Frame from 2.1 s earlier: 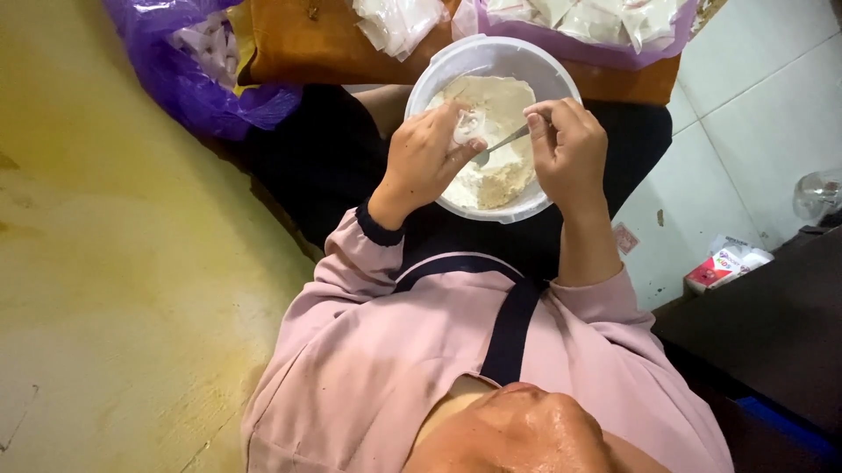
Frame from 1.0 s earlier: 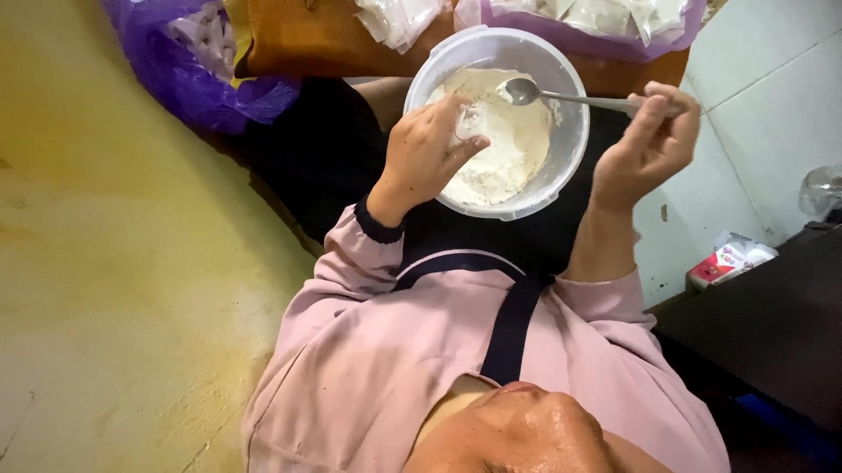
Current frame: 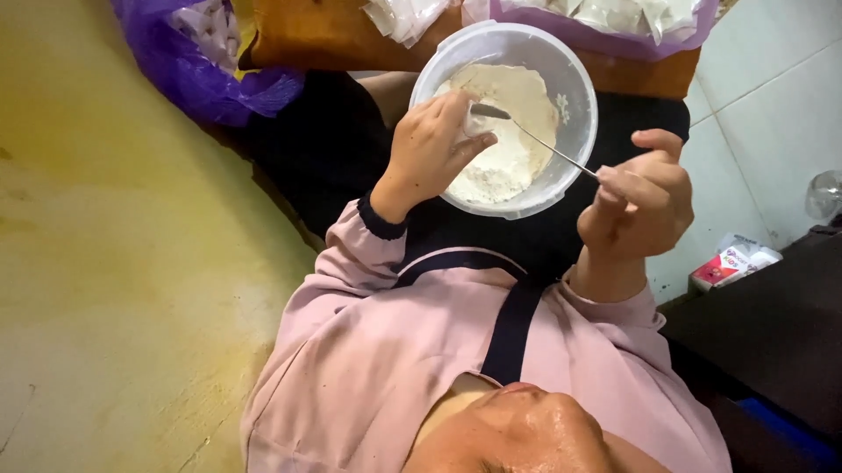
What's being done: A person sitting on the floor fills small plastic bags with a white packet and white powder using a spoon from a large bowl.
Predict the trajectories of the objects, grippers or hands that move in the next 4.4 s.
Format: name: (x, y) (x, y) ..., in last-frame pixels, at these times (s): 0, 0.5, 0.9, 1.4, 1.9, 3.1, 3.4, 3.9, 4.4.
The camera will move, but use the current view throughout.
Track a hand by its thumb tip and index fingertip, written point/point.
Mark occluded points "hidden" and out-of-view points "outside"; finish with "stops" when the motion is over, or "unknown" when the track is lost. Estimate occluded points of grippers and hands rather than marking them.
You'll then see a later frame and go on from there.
metal spoon: (550, 148) (537, 114) (530, 119) (522, 129) (531, 121) (595, 97) (604, 102) (562, 124) (555, 152)
left hand: (495, 136)/(473, 99) (480, 125)/(473, 100) (494, 135)/(471, 100) stops
right hand: (614, 173)/(604, 174) (560, 102)/(557, 100) (543, 105)/(539, 103) (540, 102)/(537, 107) (564, 99)/(551, 103) (676, 92)/(661, 84) (705, 98)/(688, 95) (652, 117)/(632, 112) (616, 181)/(613, 182)

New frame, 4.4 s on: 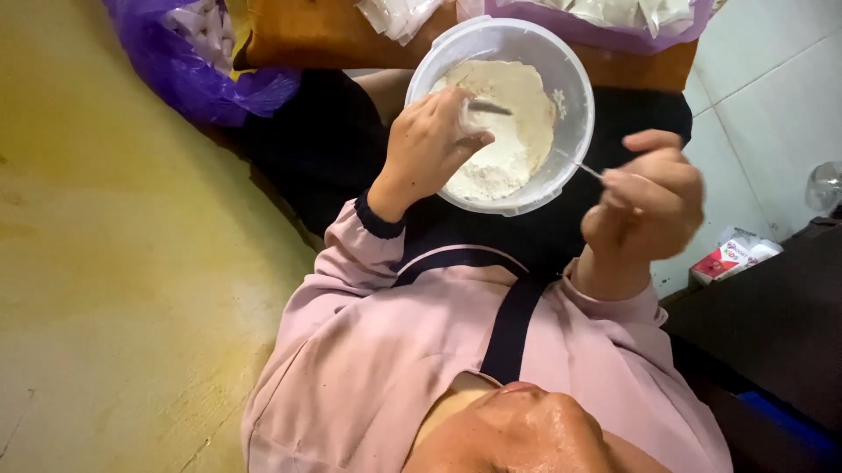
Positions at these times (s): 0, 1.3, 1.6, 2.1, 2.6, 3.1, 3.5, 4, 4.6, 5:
metal spoon: (553, 148) hidden hidden hidden hidden (528, 128) (528, 128) (528, 128) (528, 128) hidden
small clear zip bag: (471, 117) (481, 126) (482, 130) (493, 132) (489, 130) (492, 126) (492, 129) (492, 128) (490, 132) (498, 131)
left hand: (493, 136)/(468, 96) (495, 137)/(474, 106) (491, 147)/(470, 117) (475, 123)/(469, 119) (475, 117)/(466, 117) (474, 120)/(467, 115) (476, 121)/(469, 117) (476, 121)/(469, 118) (477, 124)/(470, 121) (481, 129)/(474, 118)
right hand: (615, 177)/(612, 178) (488, 145)/(493, 141) (489, 139)/(493, 141) (511, 126)/(514, 126) (512, 122)/(511, 132) (506, 135)/(511, 116) (506, 133)/(511, 119) (507, 135)/(512, 111) (503, 137)/(506, 112) (513, 135)/(519, 119)

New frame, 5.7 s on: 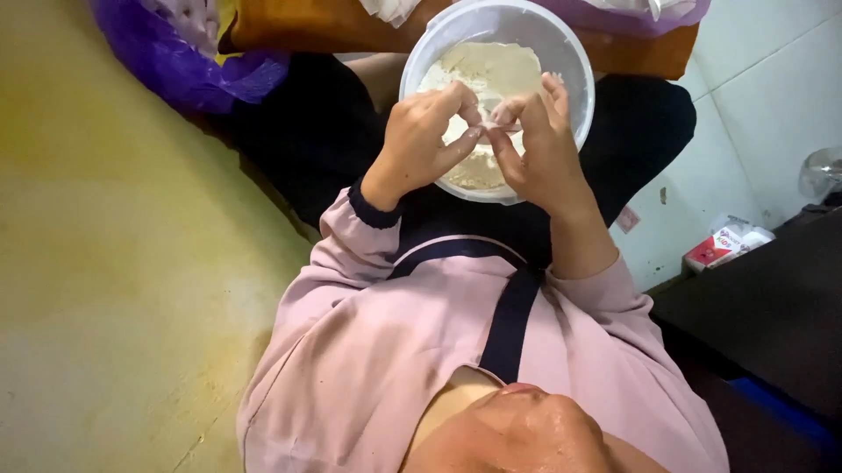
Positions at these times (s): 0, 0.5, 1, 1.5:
left hand: (473, 131)/(468, 111) (473, 126)/(447, 120) (467, 124)/(437, 120) (478, 125)/(450, 109)
right hand: (495, 129)/(503, 120) (504, 127)/(514, 117) (518, 119)/(539, 113) (511, 122)/(529, 121)

